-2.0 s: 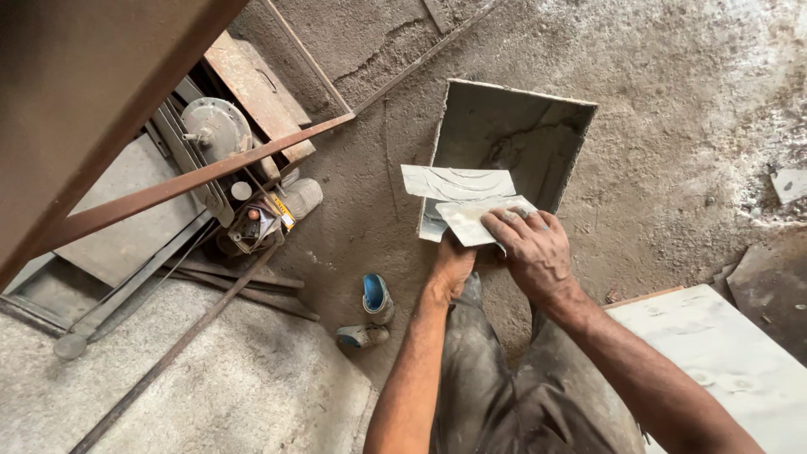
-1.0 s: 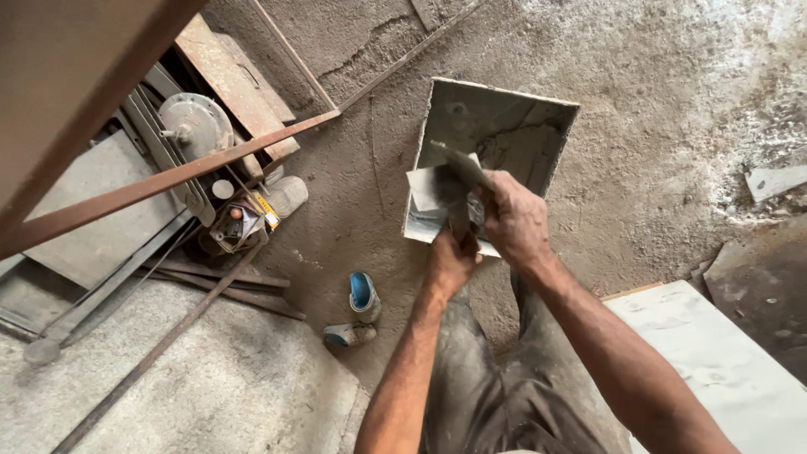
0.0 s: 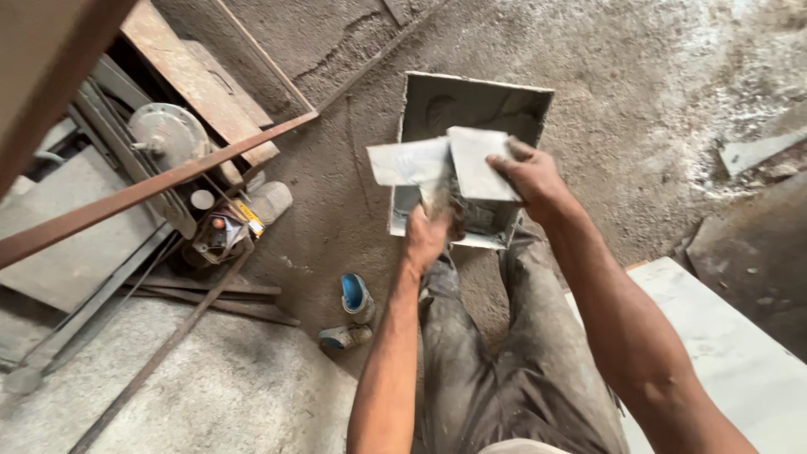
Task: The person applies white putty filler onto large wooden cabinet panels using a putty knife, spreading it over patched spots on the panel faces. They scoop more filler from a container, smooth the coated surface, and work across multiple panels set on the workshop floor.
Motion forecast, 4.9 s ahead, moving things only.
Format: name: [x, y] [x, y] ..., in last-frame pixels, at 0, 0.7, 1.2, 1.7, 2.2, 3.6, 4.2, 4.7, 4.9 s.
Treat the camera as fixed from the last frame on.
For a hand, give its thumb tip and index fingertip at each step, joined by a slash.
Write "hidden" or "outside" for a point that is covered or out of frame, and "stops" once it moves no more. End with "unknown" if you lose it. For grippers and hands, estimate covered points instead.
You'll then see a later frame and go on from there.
wide putty knife with crusted handle: [419, 170] [438, 166] [452, 161] [422, 181] [433, 160] [473, 275] [621, 231] outside outside
flat rectangular metal scraper plate: [484, 164] [469, 196] [435, 192] [445, 155] [499, 133] [421, 103] [457, 107] hidden hidden
left hand: [453, 208]/[451, 205] [469, 222]/[469, 205] [472, 228]/[474, 223] [457, 213]/[456, 204] [434, 207]/[423, 183] [457, 297]/[448, 263] [601, 273]/[604, 268] outside outside
right hand: [482, 153]/[490, 138] [496, 198]/[476, 189] [462, 204]/[447, 181] [460, 179]/[458, 160] [519, 155]/[510, 137] [415, 76]/[394, 47] [661, 307]/[610, 284] outside outside

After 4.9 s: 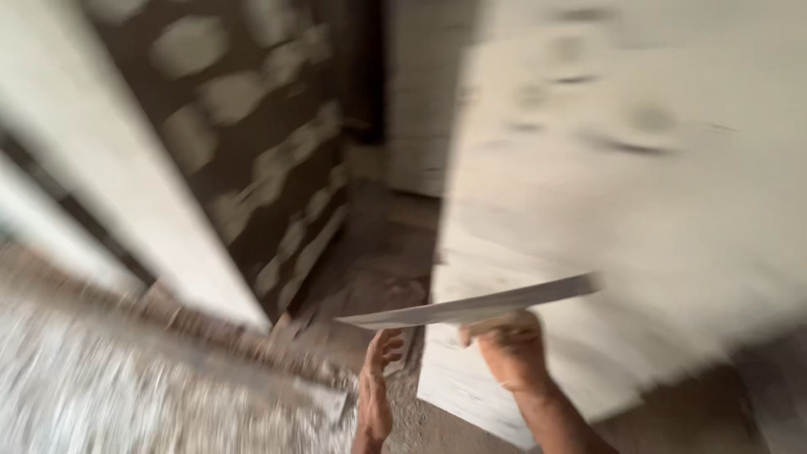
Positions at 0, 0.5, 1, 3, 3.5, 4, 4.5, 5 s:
wide putty knife with crusted handle: [477, 310] [678, 336] outside hidden hidden [448, 321] [655, 368] [585, 306]
left hand: [372, 372]/[385, 326] [450, 204]/[440, 172] [464, 150]/[442, 136] [597, 30]/outside [436, 85]/outside [564, 192]/[564, 133] [511, 256]/[528, 226] [553, 286]/[588, 254]
right hand: [493, 337]/[483, 338] [656, 368]/[657, 362] outside unknown

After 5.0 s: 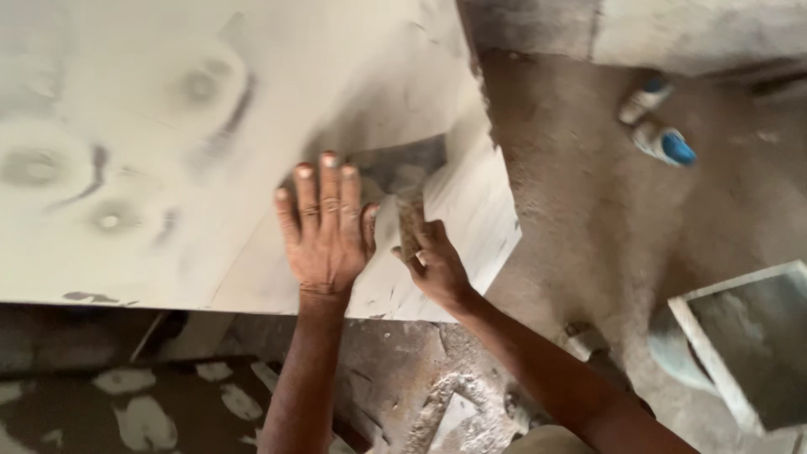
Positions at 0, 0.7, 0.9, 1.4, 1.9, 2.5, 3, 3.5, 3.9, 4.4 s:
wide putty knife with crusted handle: [401, 174] [470, 158] [487, 178] [489, 207] [515, 236] [511, 265] [485, 318] [461, 323] [435, 321] [442, 293]
left hand: [374, 206]/[346, 166] [399, 162]/[373, 123] [443, 179]/[428, 145] [460, 242]/[454, 218] [473, 252]/[464, 228] [492, 288]/[492, 270] [485, 296]/[481, 277] [486, 276]/[473, 249] [446, 284]/[433, 242] [375, 290]/[362, 254]
right hand: [393, 254]/[402, 211] [443, 204]/[467, 173] [463, 212]/[485, 191] [463, 242]/[487, 218] [507, 244]/[514, 241] [504, 263]/[505, 267] [487, 319]/[487, 315] [466, 332]/[463, 323] [442, 341]/[436, 334] [467, 332]/[459, 324]

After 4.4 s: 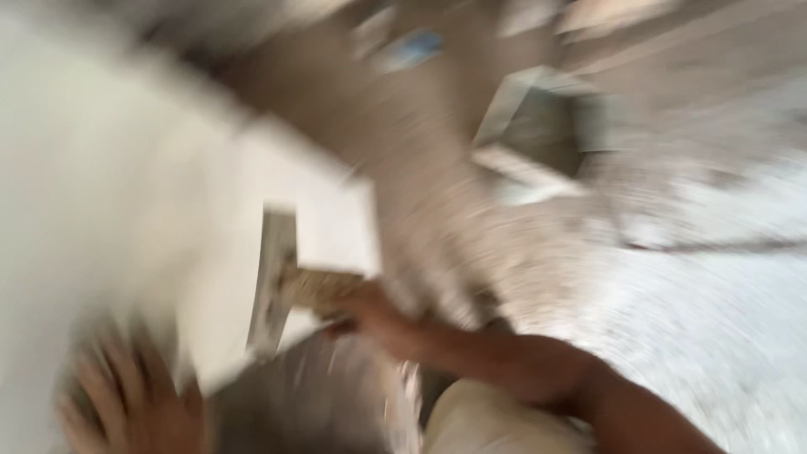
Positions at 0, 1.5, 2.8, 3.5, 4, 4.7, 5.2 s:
wide putty knife with crusted handle: [288, 284] outside [15, 275] outside outside outside [69, 412]
small narrow putty knife: hidden hidden outside outside outside [249, 241] [314, 277]
left hand: [181, 337]/[137, 314] [128, 391]/[133, 336] outside outside outside outside [111, 388]/[58, 355]

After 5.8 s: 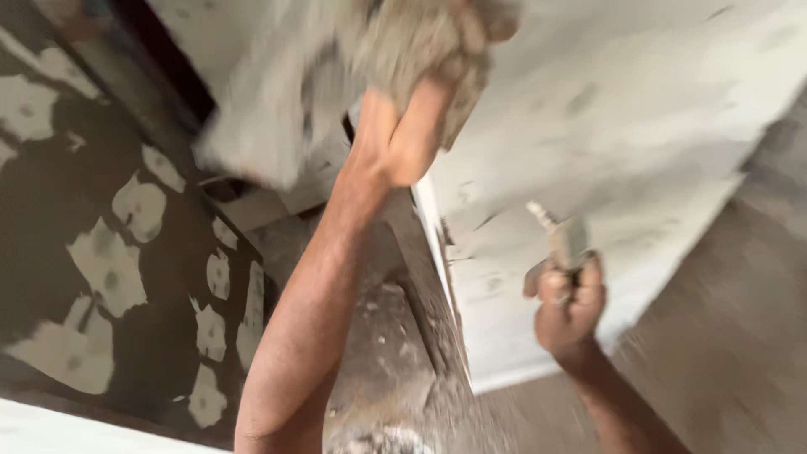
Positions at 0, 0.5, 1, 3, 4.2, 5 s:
wide putty knife with crusted handle: [328, 69] [431, 86] [434, 104] hidden outside outside
small narrow putty knife: [564, 236] [575, 188] [625, 381] hidden hidden hidden
left hand: [444, 72]/[465, 44] [398, 60]/[417, 68] [399, 54]/[437, 90] [446, 265]/[448, 240] outside outside
right hand: [556, 282]/[554, 278] [546, 248]/[535, 243] [568, 310]/[546, 284] outside outside outside

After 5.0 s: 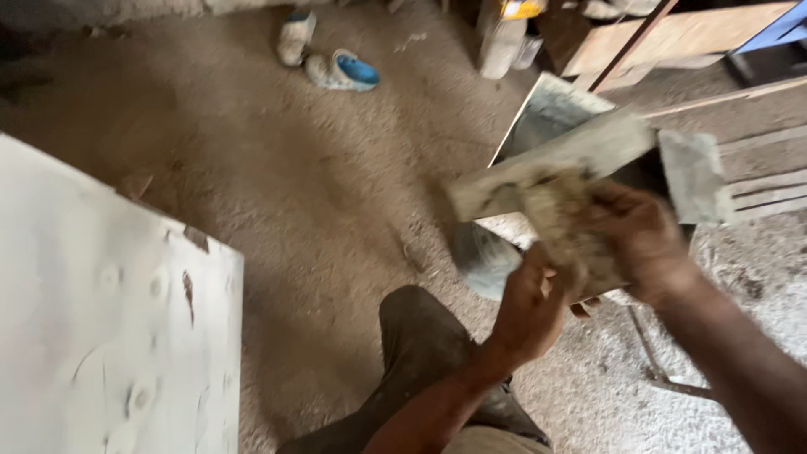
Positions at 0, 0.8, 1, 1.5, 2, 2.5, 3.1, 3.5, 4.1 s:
wide putty knife with crusted handle: [557, 183] [627, 222] [599, 221] [538, 263] [570, 255] [562, 257] [576, 252] [561, 282] outside
left hand: [562, 265]/[566, 253] [512, 275]/[504, 262] [508, 275]/[499, 275] [461, 252]/[468, 265] [439, 220]/[467, 244] [445, 206]/[469, 236] [451, 225]/[461, 247] [388, 341]/[371, 360] outside
right hand: [587, 201]/[572, 196] [624, 224]/[610, 195] [566, 216]/[560, 215] [525, 273]/[523, 254] [551, 243]/[540, 267] [544, 249]/[545, 265] [564, 246]/[565, 260] [578, 266]/[555, 256] [99, 448]/outside

